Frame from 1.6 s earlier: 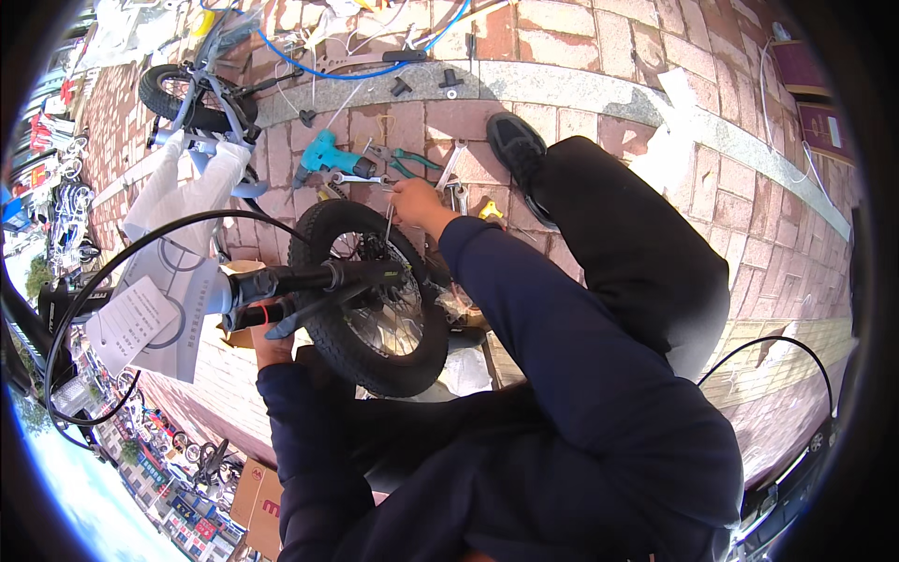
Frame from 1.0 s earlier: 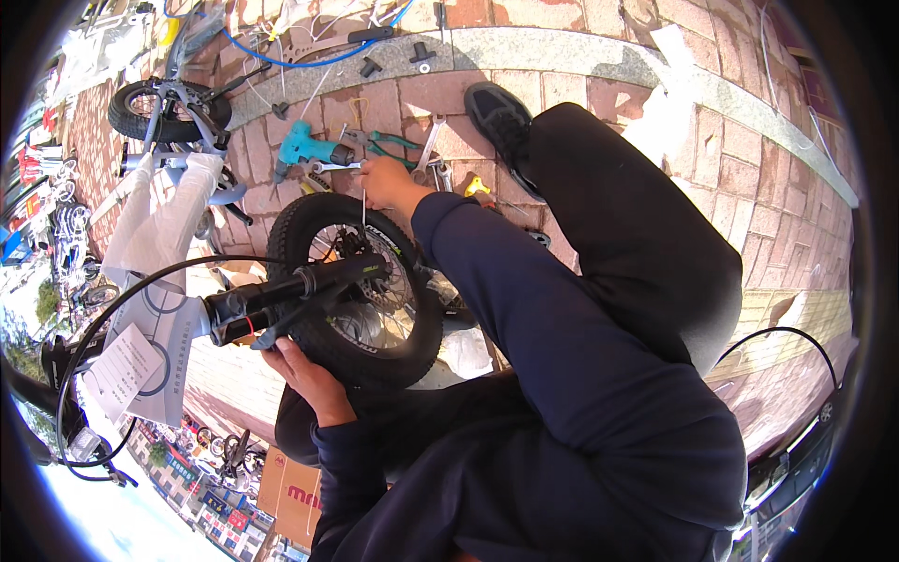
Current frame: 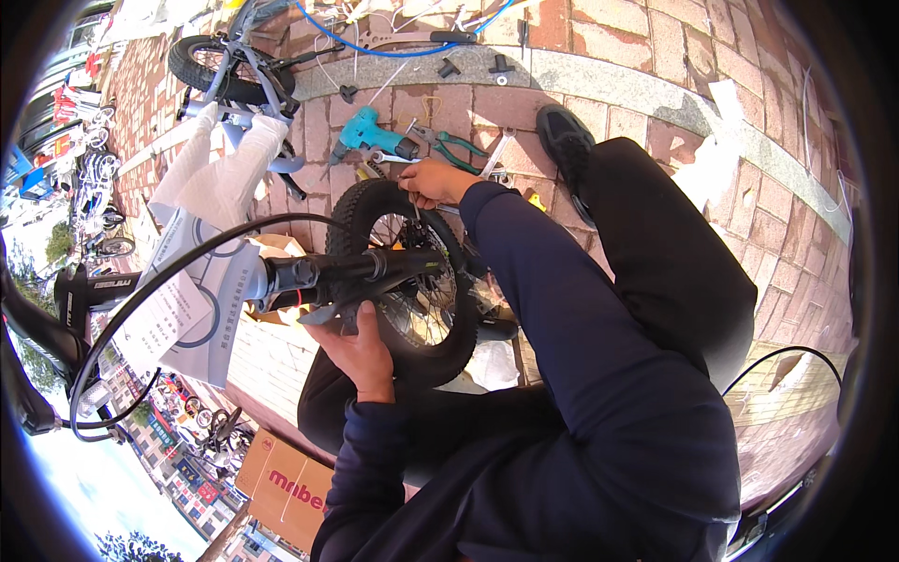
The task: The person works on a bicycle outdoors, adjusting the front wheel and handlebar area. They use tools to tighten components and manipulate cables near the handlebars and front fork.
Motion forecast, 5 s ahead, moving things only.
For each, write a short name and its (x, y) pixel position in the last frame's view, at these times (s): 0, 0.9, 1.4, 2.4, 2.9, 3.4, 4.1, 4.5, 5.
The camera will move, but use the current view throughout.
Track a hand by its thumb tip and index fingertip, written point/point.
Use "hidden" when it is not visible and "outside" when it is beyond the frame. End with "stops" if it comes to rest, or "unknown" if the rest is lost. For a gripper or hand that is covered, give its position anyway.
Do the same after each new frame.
light blue children's bicycle: (261, 282) (312, 233) (313, 223) (291, 245) (266, 252) (265, 253) stops
slim silver wrench: (416, 209) hidden hidden (458, 218) (469, 243) (449, 240) (441, 236) (443, 233) (454, 251)
left hand: (366, 304)/(319, 297) (375, 298)/(312, 296) (376, 299)/(314, 296) (322, 272)/(284, 265) (295, 279)/(268, 246) (310, 286)/(284, 255) (307, 283)/(280, 251) (310, 284)/(283, 256) (303, 289)/(277, 257)
right hand: (397, 180)/(400, 190) (426, 184)/(426, 179) (429, 178)/(435, 175) (447, 208)/(457, 205) (434, 230)/(438, 233) (437, 229)/(434, 226) (442, 231)/(435, 226) (442, 229)/(435, 228) (447, 230)/(449, 235)

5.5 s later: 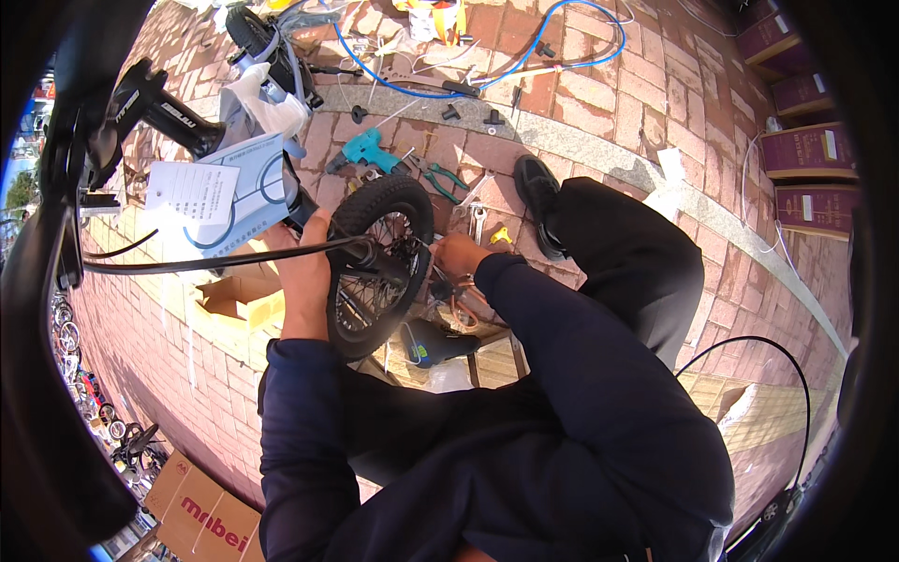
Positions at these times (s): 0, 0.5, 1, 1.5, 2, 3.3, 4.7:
left hand: (321, 215)/(291, 193) (330, 211)/(293, 191) (335, 208)/(293, 191) (337, 203)/(291, 185) stops
right hand: (429, 254)/(440, 260) (435, 248)/(420, 240) (429, 219)/(424, 218) (413, 221)/(411, 225) (416, 221)/(412, 224) (440, 228)/(431, 219) (417, 221)/(416, 224)

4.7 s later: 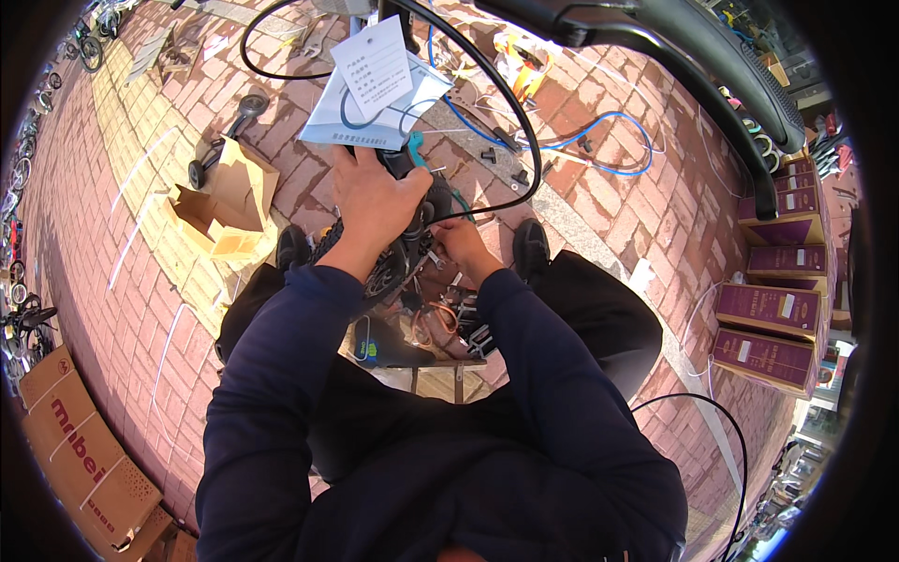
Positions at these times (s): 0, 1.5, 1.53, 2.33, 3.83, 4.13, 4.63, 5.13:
slim silver wrench: (434, 254) (459, 268) (461, 271) (420, 263) (420, 278) stops
left hand: (418, 170)/(368, 127) (414, 173)/(368, 131) (414, 172)/(368, 131) (394, 171)/(369, 144) stops
right hand: (430, 228)/(426, 231) (453, 217)/(450, 234) (454, 222)/(452, 236) (418, 249)/(412, 249) stops

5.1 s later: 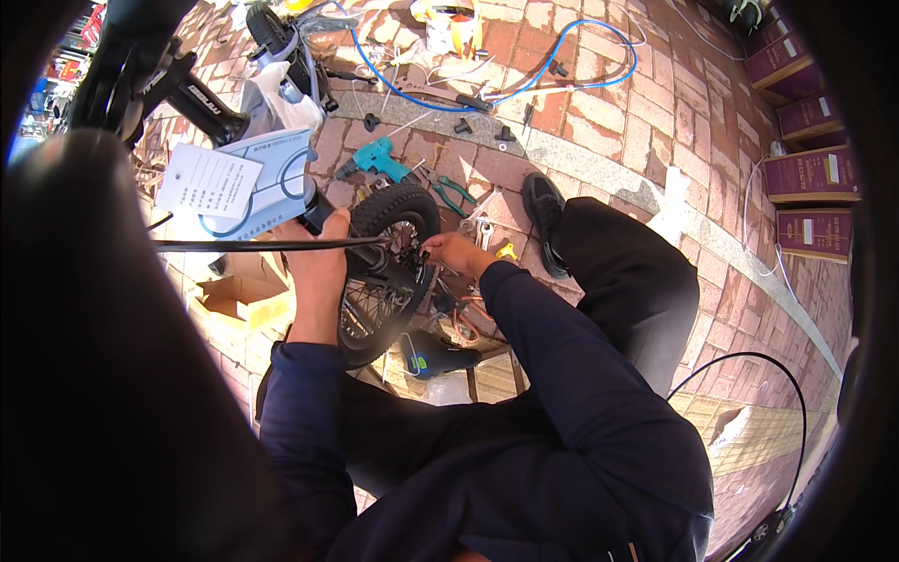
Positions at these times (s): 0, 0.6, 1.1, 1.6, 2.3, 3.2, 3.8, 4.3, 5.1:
light blue children's bicycle: (301, 198) (302, 199) (301, 207) (314, 203) (338, 178) (350, 173) (343, 181) (337, 190) (316, 154)
left hand: (340, 215)/(304, 194) (341, 214)/(303, 192) (343, 212)/(306, 194) (344, 210)/(300, 189) (351, 203)/(299, 203) (344, 208)/(313, 204) (345, 213)/(316, 199) (359, 210)/(319, 214) (324, 181)/(299, 168)
right hand: (424, 249)/(419, 254) (426, 252)/(422, 250) (431, 255)/(430, 265) (445, 258)/(443, 254) (474, 257)/(482, 257) (477, 256)/(485, 265) (475, 265)/(477, 267) (481, 270)/(484, 269) (499, 163)/(505, 161)

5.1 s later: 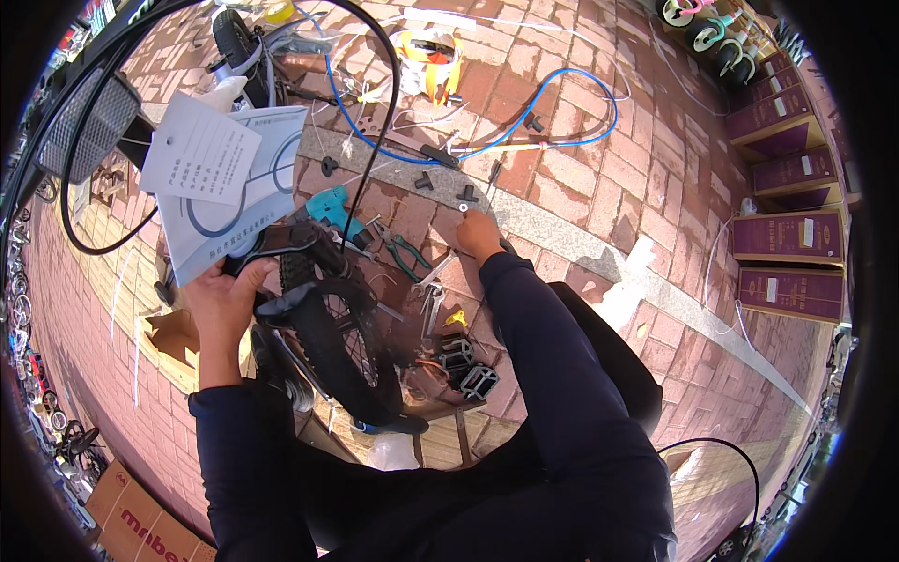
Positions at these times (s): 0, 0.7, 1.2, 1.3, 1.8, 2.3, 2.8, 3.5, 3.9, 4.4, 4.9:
light blue children's bicycle: (260, 232) (230, 242) (237, 244) (238, 250) (265, 218) (294, 174) (310, 162) (300, 190) (309, 166) (297, 187) (310, 163)
blue air hose with tire inflator: (520, 121) (520, 121) (534, 150) (544, 145) (498, 266) (332, 466) (312, 392) (311, 406) (302, 414) (367, 366) (347, 451)
left hand: (267, 265)/(242, 244) (262, 294)/(253, 284) (258, 296)/(237, 275) (259, 294)/(239, 273) (252, 292)/(230, 274) (312, 325)/(302, 312) (342, 311)/(331, 290) (340, 327)/(333, 308) (341, 318)/(335, 295) (334, 327)/(324, 303) (380, 354)/(380, 349)
right hand: (459, 224)/(465, 221) (488, 185)/(486, 179) (487, 175)/(492, 176) (492, 176)/(500, 174) (508, 144)/(512, 160) (396, 357)/(399, 353) (408, 344)/(397, 339) (412, 336)/(413, 348) (407, 377)/(416, 368) (457, 393)/(455, 387) (429, 373)/(437, 370)

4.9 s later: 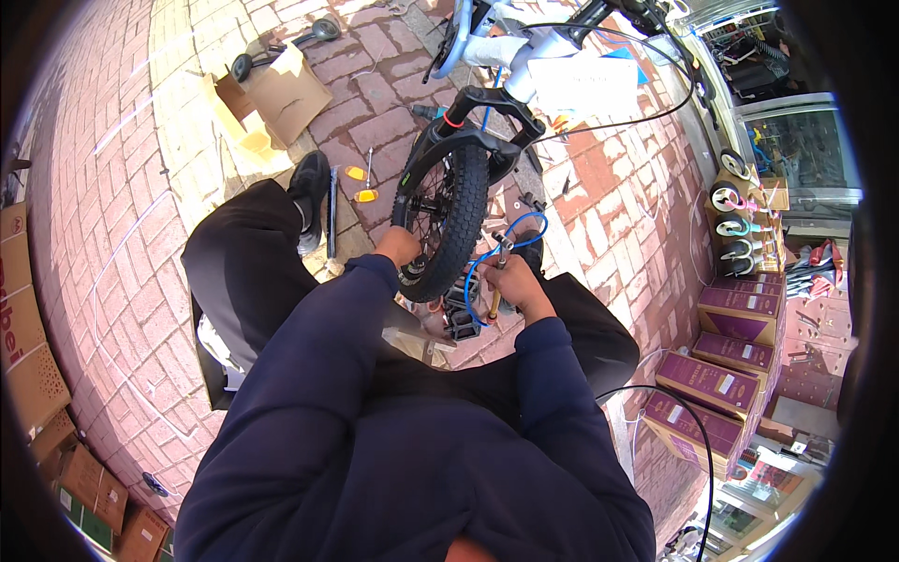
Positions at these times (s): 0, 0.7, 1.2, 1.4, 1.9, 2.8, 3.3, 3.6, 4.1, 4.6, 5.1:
blue air hose with tire inflator: (503, 242) (527, 221) (531, 209) (530, 209) (534, 212) (542, 204) (546, 211) (539, 209) stops
left hand: (406, 250)/(405, 247) (422, 257)/(422, 262) (421, 262)/(416, 260) (423, 263)/(423, 259) (424, 260)/(426, 256) (422, 262)/(426, 257) (422, 262)/(424, 259) (423, 265)/(427, 262) (424, 267)/(426, 263) (406, 269)/(404, 261) (416, 303)/(412, 291)
right hand: (482, 270)/(483, 274) (503, 261)/(512, 261) (483, 244)/(491, 246) (496, 224)/(490, 240) (488, 242)/(485, 240) (525, 215)/(526, 208) (499, 249)/(502, 242) (480, 283)/(482, 273) (460, 281)/(462, 277) (465, 280)/(463, 276) (456, 273)/(446, 259)

